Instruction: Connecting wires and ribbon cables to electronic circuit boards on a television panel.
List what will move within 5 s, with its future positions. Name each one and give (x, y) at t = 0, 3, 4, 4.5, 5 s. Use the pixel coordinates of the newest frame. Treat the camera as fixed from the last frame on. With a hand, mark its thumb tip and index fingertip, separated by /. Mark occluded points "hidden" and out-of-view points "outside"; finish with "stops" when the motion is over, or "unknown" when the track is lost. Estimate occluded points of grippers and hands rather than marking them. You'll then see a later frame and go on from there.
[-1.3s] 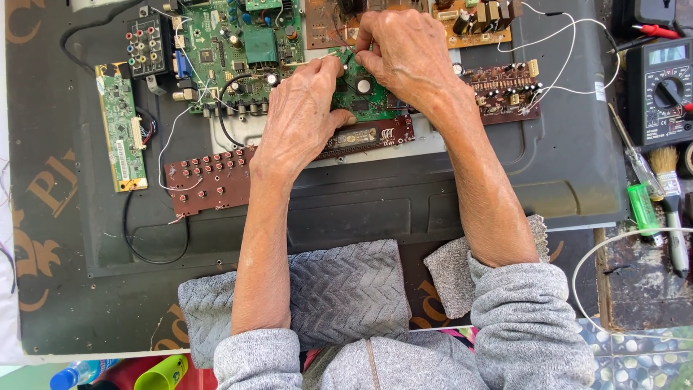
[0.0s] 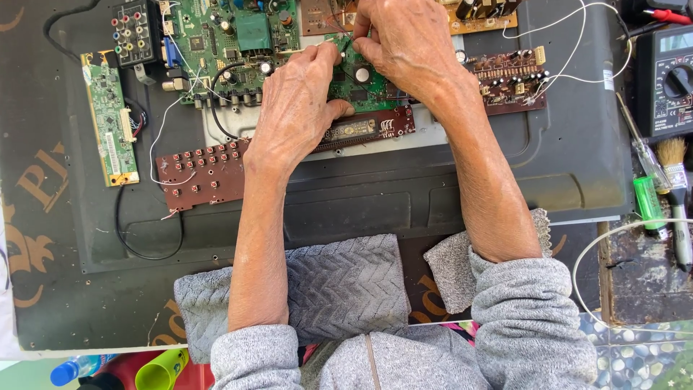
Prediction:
left hand: (347, 106)/(329, 76) (343, 104)/(331, 67) (352, 92)/(340, 49) (347, 92)/(333, 64) (327, 87)/(330, 72)

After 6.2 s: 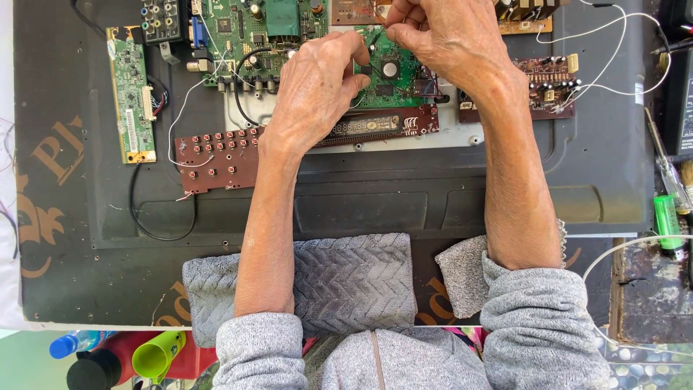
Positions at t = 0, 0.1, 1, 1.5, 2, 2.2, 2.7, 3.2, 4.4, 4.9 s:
thin cream-colored cable: (338, 32) (338, 31) hidden hidden hidden (355, 36) (357, 41) (358, 42) hidden hidden
left hand: (363, 81)/(356, 67) (363, 80)/(355, 68) (360, 73)/(355, 65) (361, 70)/(357, 62) (357, 71)/(354, 64) (352, 66)/(350, 60) (343, 58)/(347, 50) (339, 61)/(347, 57) (359, 66)/(355, 63) (364, 66)/(359, 62)
right hand: (399, 32)/(397, 25) (396, 34)/(396, 26) (384, 33)/(394, 22) (382, 26)/(391, 16) (382, 25)/(389, 16) (381, 27)/(388, 15) (378, 33)/(382, 24) stops

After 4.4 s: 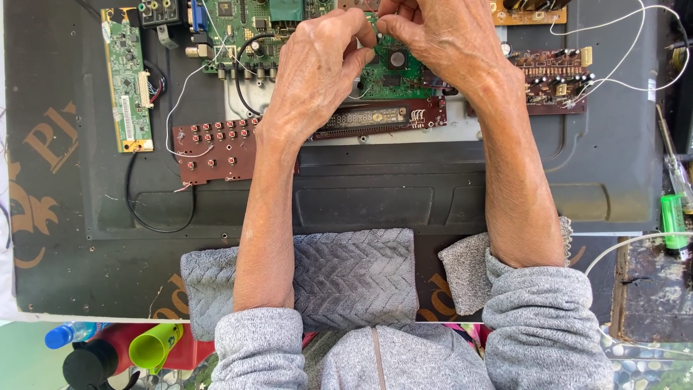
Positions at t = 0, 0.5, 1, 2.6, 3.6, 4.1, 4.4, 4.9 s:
left hand: (366, 53)/(362, 49) (371, 54)/(367, 49) (373, 57)/(367, 55) (376, 58)/(374, 55) (373, 61)/(375, 62) (373, 60)/(377, 60) (379, 55)/(384, 55) (376, 57)/(386, 50)

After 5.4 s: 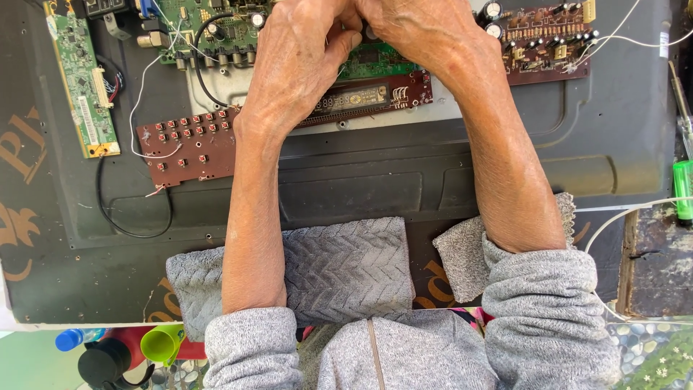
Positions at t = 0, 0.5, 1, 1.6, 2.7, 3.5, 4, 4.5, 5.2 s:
left hand: (348, 33)/(358, 18) (351, 34)/(359, 23) (363, 35)/(365, 27) (354, 43)/(352, 33) (345, 63)/(337, 30) (337, 69)/(343, 34) (348, 77)/(346, 28) (353, 78)/(347, 30) (354, 79)/(348, 29)
right hand: (399, 70)/(407, 67) (364, 14)/(368, 6) outside outside outside outside/(355, 1) stops

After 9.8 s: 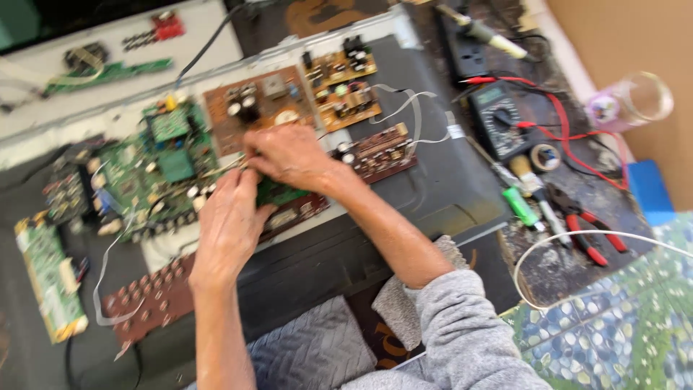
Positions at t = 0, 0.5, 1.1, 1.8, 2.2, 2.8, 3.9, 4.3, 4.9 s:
left hand: (272, 212)/(258, 186) (271, 208)/(256, 182) (269, 206)/(251, 182) (272, 209)/(260, 182) (275, 208)/(258, 184) (267, 211)/(251, 185) (264, 209)/(250, 188) (263, 207)/(250, 188) (281, 217)/(247, 198)

